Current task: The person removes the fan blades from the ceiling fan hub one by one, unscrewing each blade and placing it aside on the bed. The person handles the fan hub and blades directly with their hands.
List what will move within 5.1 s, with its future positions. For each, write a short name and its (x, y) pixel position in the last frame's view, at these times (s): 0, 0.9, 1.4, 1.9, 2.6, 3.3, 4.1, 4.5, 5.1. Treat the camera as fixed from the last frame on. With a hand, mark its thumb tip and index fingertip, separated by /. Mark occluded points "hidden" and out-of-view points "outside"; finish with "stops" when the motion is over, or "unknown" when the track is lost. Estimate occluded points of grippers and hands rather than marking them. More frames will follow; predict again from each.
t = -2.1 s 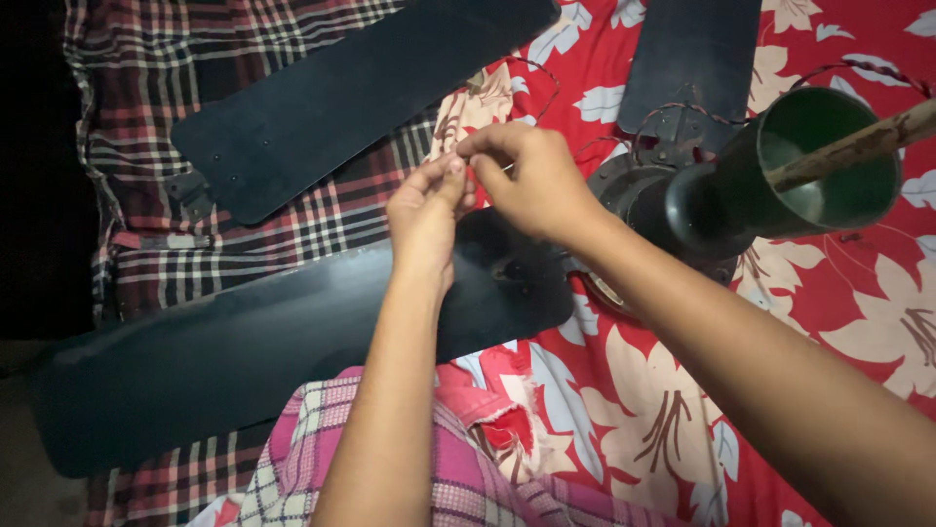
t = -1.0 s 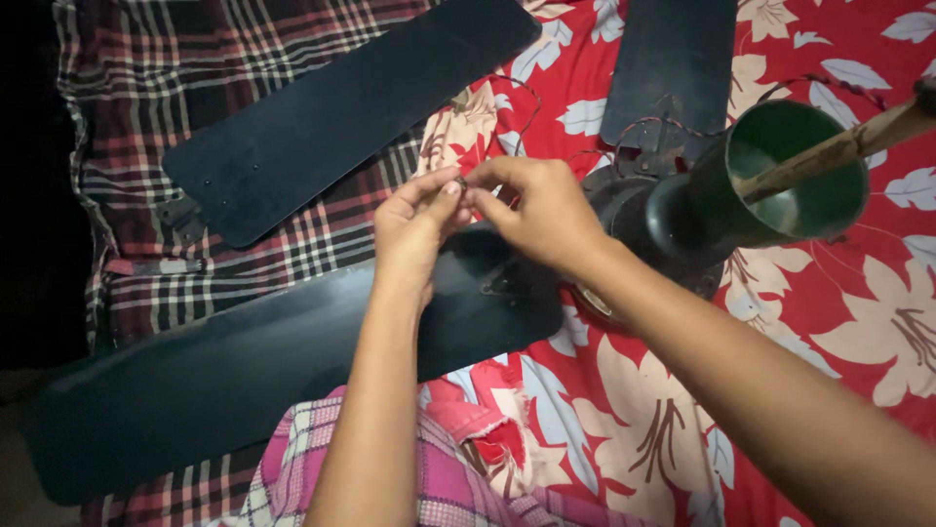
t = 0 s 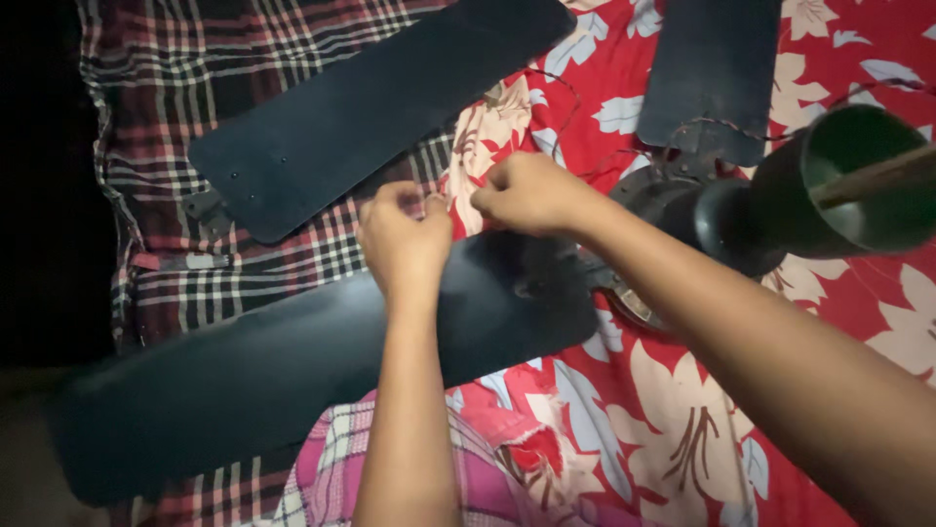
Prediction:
small dark metal bolt: hidden (551, 254) (528, 251) (506, 229) (456, 239) (467, 211) (513, 204) (537, 348) outside
left hand: (435, 200)/(414, 193) (533, 233)/(531, 226) (536, 264)/(536, 247) (502, 255)/(494, 250) (443, 224)/(465, 265) (447, 222)/(443, 228) (417, 255)/(402, 219) (571, 451)/(539, 355) outside
right hand: (478, 200)/(497, 209) (577, 266)/(574, 259) (556, 260)/(548, 250) (525, 239)/(524, 214) (474, 267)/(463, 242) (490, 214)/(483, 208) (541, 218)/(520, 209) (647, 410)/(586, 388) outside

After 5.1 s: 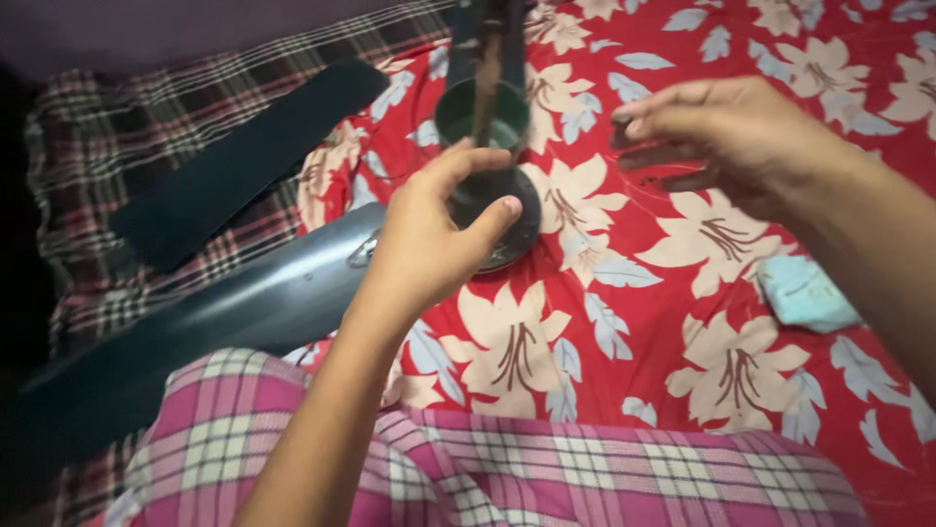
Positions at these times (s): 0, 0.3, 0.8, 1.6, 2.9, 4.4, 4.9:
small dark metal bolt: (620, 132) (718, 117) (697, 154) (677, 190) stops
left hand: (506, 205)/(498, 155) (609, 170)/(597, 138) (632, 209)/(616, 183) (646, 201)/(640, 185) (322, 281)/(299, 259) (308, 274)/(282, 259) (315, 268)/(282, 246)
right hand: (637, 125)/(623, 124) (758, 108)/(738, 120) (740, 178)/(736, 179) (720, 178)/(726, 161) (460, 284)/(459, 233) (325, 258)/(324, 248) (345, 252)/(352, 247)

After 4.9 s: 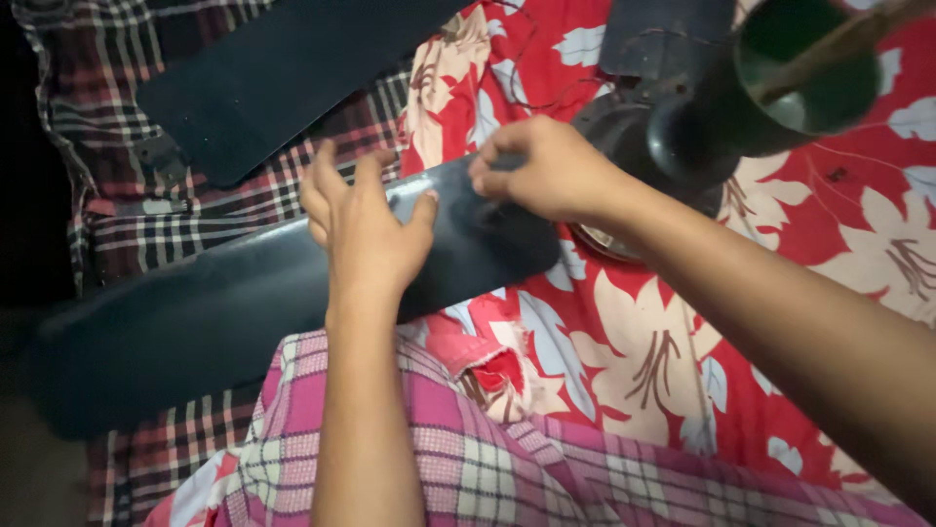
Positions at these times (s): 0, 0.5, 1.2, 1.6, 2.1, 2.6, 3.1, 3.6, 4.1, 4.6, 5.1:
dark blue fan blade: (292, 293) (292, 293) (292, 293) (292, 293) (292, 293) (292, 293) (292, 293) (292, 293) (344, 260) (372, 277) (396, 284)
left hand: (433, 202)/(389, 160) (651, 275)/(626, 194) (894, 329)/(884, 269) (908, 284)/(894, 237) (894, 261)/(876, 226) (873, 281)/(875, 235) (711, 366)/(710, 313) (608, 276)/(593, 225) (540, 188)/(518, 145) (525, 188)/(489, 157) (522, 195)/(482, 164)
right hand: (481, 189)/(488, 181) (739, 270)/(732, 254) outside outside outside (911, 288)/(931, 261) (866, 373)/(882, 361) (723, 317)/(730, 316) (678, 220)/(739, 216) (726, 135)/(759, 104) (711, 134)/(795, 125)

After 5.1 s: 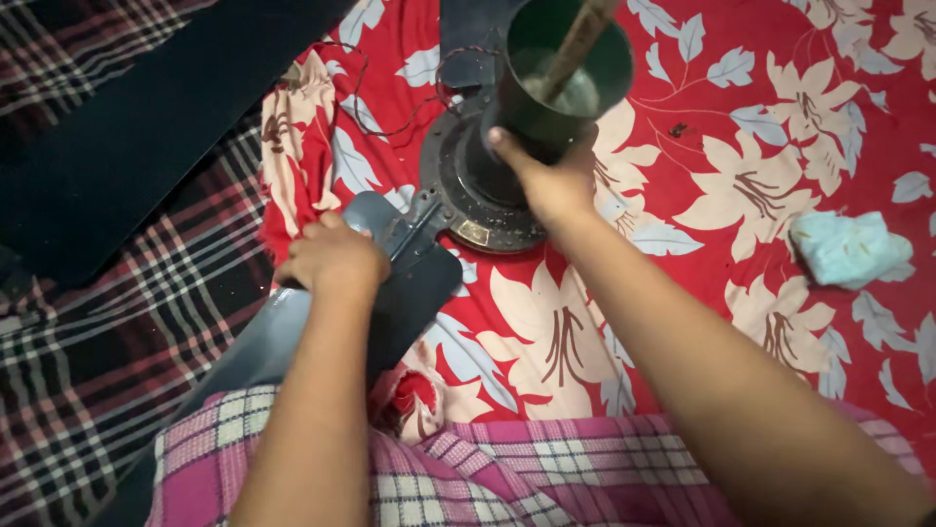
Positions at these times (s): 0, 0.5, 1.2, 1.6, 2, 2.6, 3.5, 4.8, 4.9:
dark blue fan blade: (256, 359) (276, 361) (267, 364) (269, 357) (278, 358) (280, 357) (280, 359) (268, 356) (266, 356)
left hand: (365, 234)/(318, 214) (446, 222)/(449, 208) (447, 220)/(436, 225) (434, 221)/(426, 211) (446, 225)/(429, 215) (435, 225)/(429, 204) (439, 231)/(440, 210) (433, 229)/(442, 210) (443, 225)/(445, 211)
right hand: (495, 140)/(565, 116) (485, 240)/(562, 190) (506, 248)/(557, 168) (519, 246)/(540, 247) (511, 243)/(521, 246) (519, 253)/(519, 240) (508, 243)/(520, 259) (483, 228)/(558, 178) (483, 229)/(562, 180)

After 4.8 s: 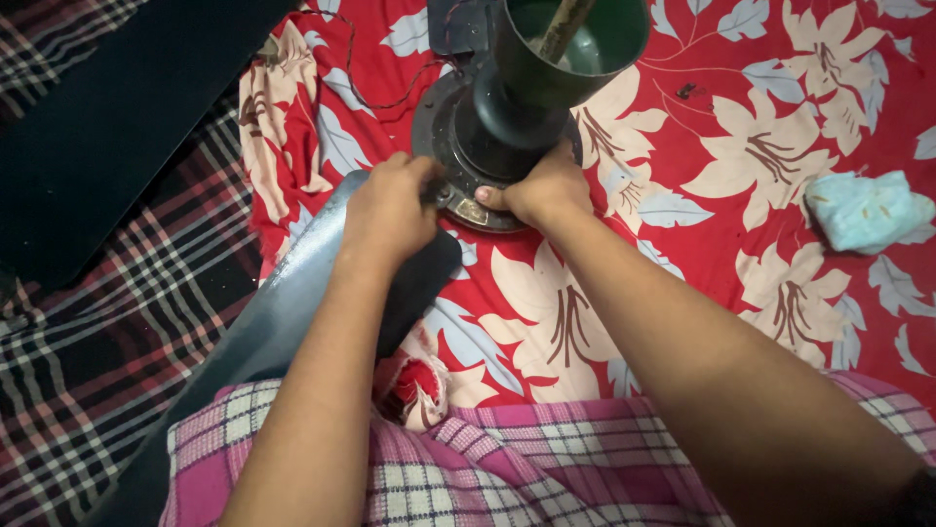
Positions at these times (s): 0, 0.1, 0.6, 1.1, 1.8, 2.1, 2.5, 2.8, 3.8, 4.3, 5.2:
left hand: (427, 202)/(435, 181) (437, 198)/(438, 183) (453, 205)/(438, 178) (446, 200)/(433, 184) (447, 195)/(433, 186) (457, 185)/(430, 197) (446, 180)/(430, 189) (431, 190)/(423, 177) (425, 169)/(420, 183) (395, 207)/(394, 209) (423, 217)/(427, 191)
right hand: (479, 199)/(558, 142) (480, 200)/(562, 144) (478, 202)/(562, 150) (477, 203)/(563, 151) (476, 203)/(560, 152) (477, 205)/(561, 152) (475, 205)/(562, 153) (474, 203)/(561, 150) (479, 205)/(558, 149) (479, 249)/(494, 243) (555, 276)/(550, 276)

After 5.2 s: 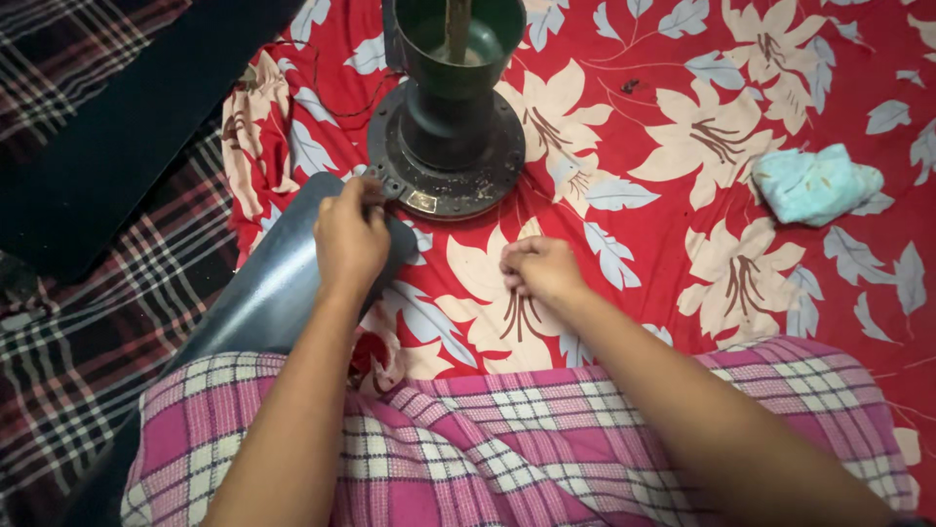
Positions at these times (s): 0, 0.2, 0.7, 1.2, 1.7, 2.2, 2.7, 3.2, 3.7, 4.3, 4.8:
left hand: (376, 205)/(377, 183) (380, 205)/(373, 176) (246, 189)/(244, 196) (450, 256)/(455, 229) (457, 220)/(459, 206) (492, 193)/(538, 222) (600, 123)/(641, 163) (567, 117)/(595, 141) (588, 112)/(595, 126) (599, 138)/(593, 109) (594, 123)/(595, 117)
right hand: (509, 255)/(506, 257) (485, 262)/(484, 257) (452, 261)/(454, 265) (489, 216)/(485, 217) (530, 236)/(522, 226) (584, 217)/(575, 216) (629, 174)/(588, 187) (711, 108)/(662, 130) (693, 68)/(671, 89) (649, 62)/(647, 46) (648, 51)/(644, 54)

